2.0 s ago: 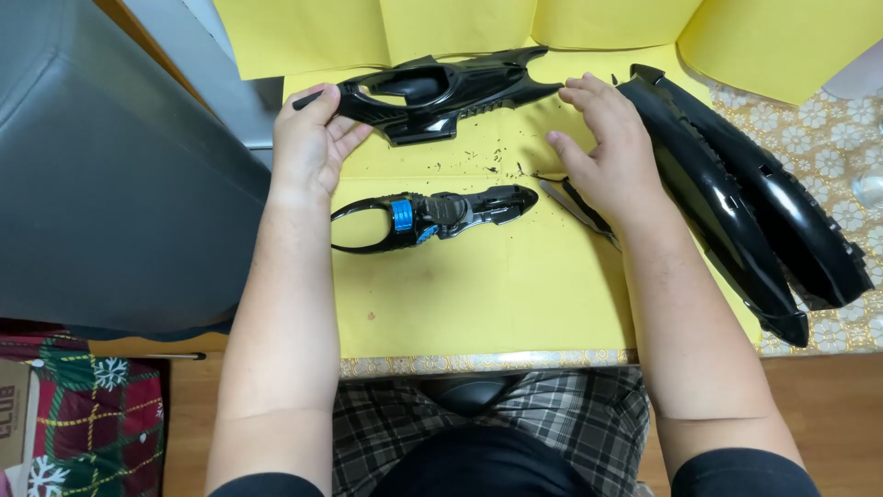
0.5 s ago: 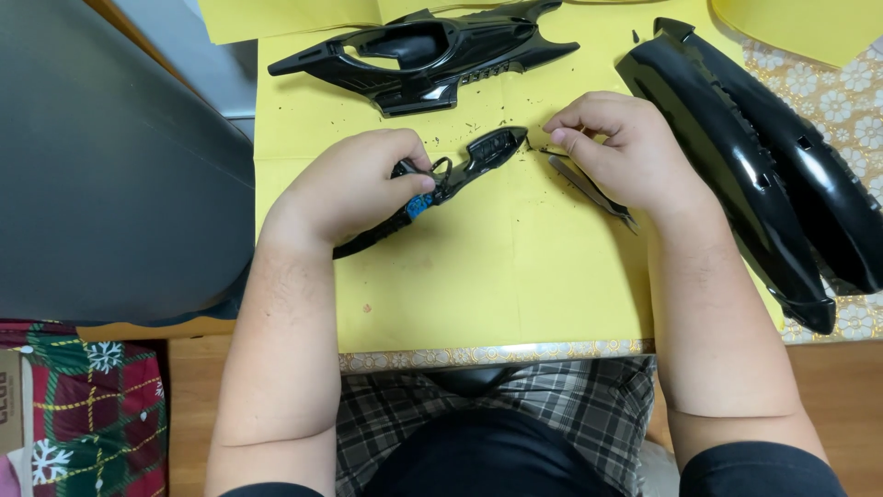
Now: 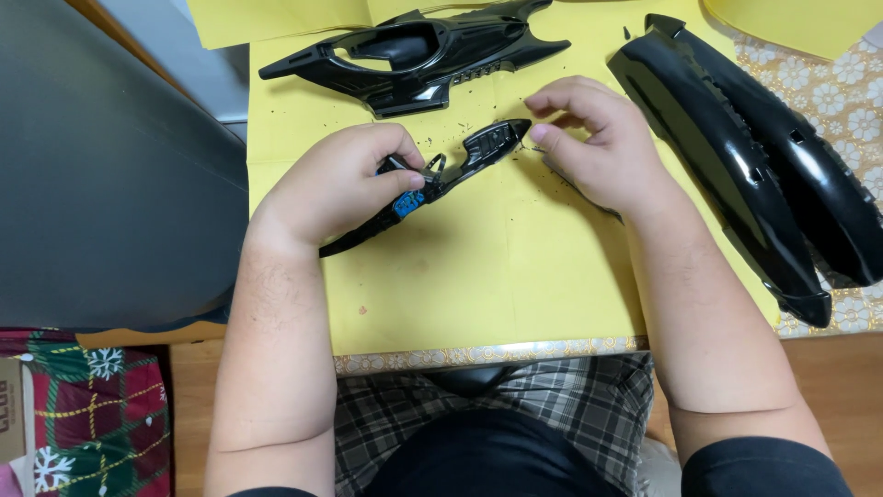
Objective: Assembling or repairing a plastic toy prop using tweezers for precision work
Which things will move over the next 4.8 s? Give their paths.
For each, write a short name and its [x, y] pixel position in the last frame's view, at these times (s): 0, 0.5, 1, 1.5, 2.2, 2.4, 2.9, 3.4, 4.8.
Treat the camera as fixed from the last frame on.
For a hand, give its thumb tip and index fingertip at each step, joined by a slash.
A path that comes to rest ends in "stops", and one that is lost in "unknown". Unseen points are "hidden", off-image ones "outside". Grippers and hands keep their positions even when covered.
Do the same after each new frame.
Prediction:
black pronged toy part with blue accents: [426, 182] [436, 175] [400, 84] [463, 82] [471, 80] stops
left hand: [415, 177]/[418, 173] [429, 130]/[422, 109] [464, 143]/[440, 100] [466, 135]/[468, 90] [477, 150]/[467, 68] stops
right hand: [534, 130]/[530, 106] [525, 143]/[508, 132] [504, 164]/[495, 145] [471, 216]/[477, 231] [478, 217]/[497, 220] [477, 212]/[496, 219] [474, 215]/[494, 219] [476, 219]/[485, 220] [473, 210]/[491, 218]

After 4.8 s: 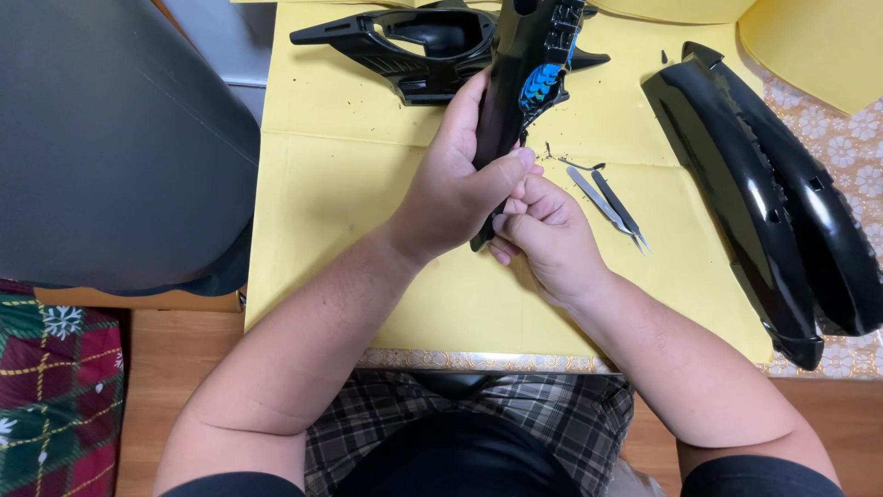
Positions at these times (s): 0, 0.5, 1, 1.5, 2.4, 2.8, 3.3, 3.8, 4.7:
black pronged toy part with blue accents: [524, 81] [523, 83] [507, 78] [500, 89] [503, 98] [500, 97] [508, 119] [486, 109] [519, 157]
silver curved tweezers: [600, 203] [600, 203] [600, 203] [600, 203] [600, 203] [600, 203] [600, 203] [600, 203] [774, 105]
left hand: [524, 152]/[518, 69] [522, 157]/[519, 70] [516, 130]/[514, 97] [495, 137]/[493, 75] [461, 109]/[510, 99] [464, 105]/[534, 113] [496, 130]/[511, 112] [467, 102]/[509, 103] [519, 152]/[555, 149]
right hand: [499, 214]/[519, 225] [507, 226]/[513, 226] [513, 188]/[502, 228] [506, 188]/[487, 208] [497, 199]/[510, 201] [491, 205]/[506, 197] [531, 178]/[544, 170] [637, 166]/[634, 179] [749, 138]/[754, 89]

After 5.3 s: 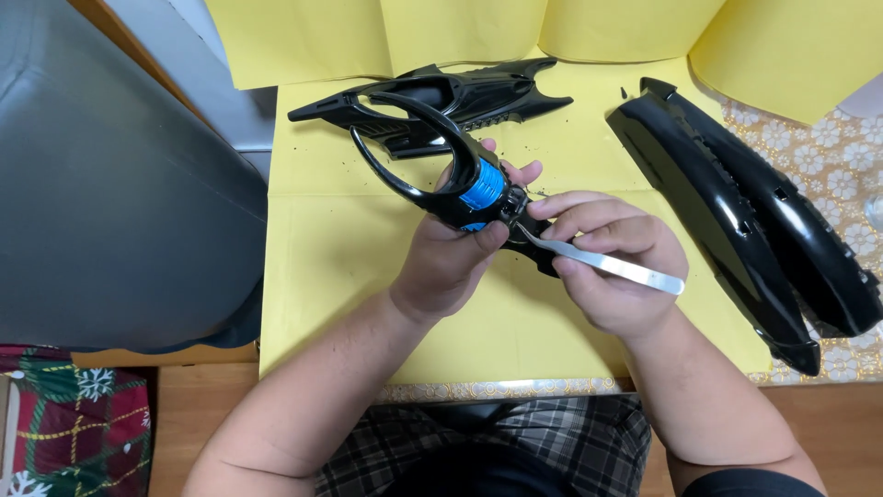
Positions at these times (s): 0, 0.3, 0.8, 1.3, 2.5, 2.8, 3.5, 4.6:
silver curved tweezers: [600, 261] [588, 253] [582, 250] [575, 247] [581, 243] [584, 241] [575, 246] [626, 253]
right hand: [561, 261]/[585, 247] [551, 251]/[573, 240] [549, 246]/[569, 237] [543, 244]/[565, 234] [548, 241]/[574, 234] [548, 241]/[575, 233] [538, 242]/[563, 234] [584, 249]/[604, 238]

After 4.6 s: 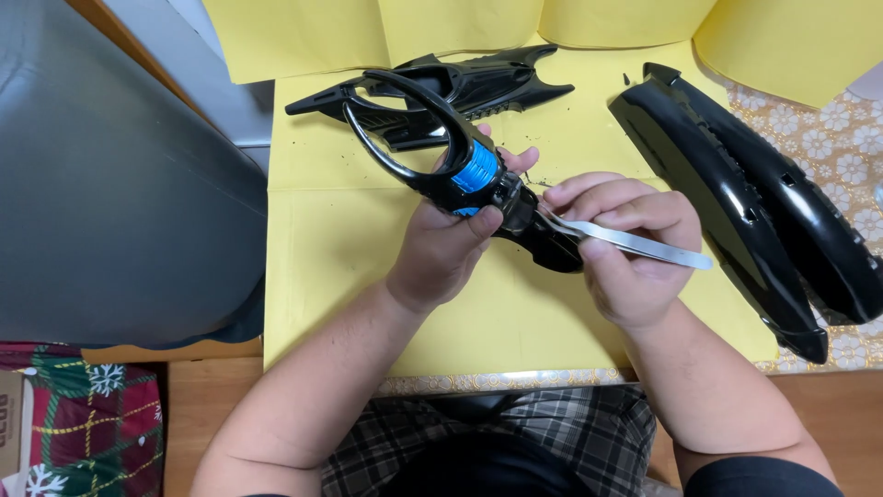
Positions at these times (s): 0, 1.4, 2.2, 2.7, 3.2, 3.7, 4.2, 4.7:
black pronged toy part with blue accents: [498, 197] [543, 219] [507, 165] [508, 170] stops
silver curved tweezers: [628, 242] hidden [608, 172] [598, 174] stops
left hand: [497, 212]/[484, 136] [517, 269]/[554, 220] [506, 229]/[512, 155] [507, 233]/[515, 158] [507, 236]/[516, 160] stops
right hand: [585, 239]/[606, 227] [581, 145]/[584, 124] [604, 185]/[599, 166] [594, 181]/[587, 169] [592, 179]/[585, 169] stops

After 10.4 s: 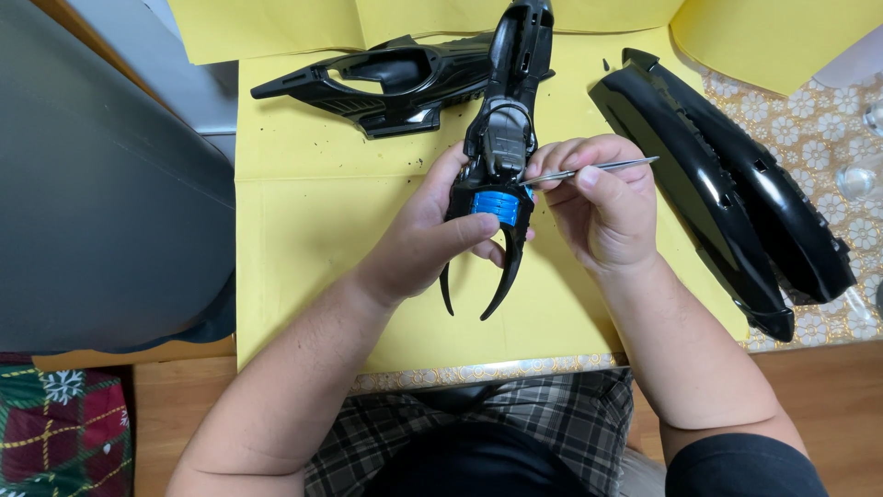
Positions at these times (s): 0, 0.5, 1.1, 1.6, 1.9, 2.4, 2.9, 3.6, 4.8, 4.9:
left hand: [500, 222]/[506, 151] [500, 222]/[506, 154] [498, 222]/[506, 150] [498, 221]/[507, 153] [500, 222]/[507, 153] [500, 220]/[507, 152] [500, 222]/[506, 151] [494, 210]/[513, 157] [480, 195]/[522, 165] [480, 196]/[521, 163]
right hand: [575, 175]/[568, 170] [574, 173]/[568, 168] [576, 169]/[569, 161] [574, 169]/[569, 160] [575, 172]/[570, 165] [573, 172]/[570, 164] [572, 172]/[569, 163] [591, 174]/[587, 159] [562, 178]/[564, 163] [562, 180]/[564, 165]

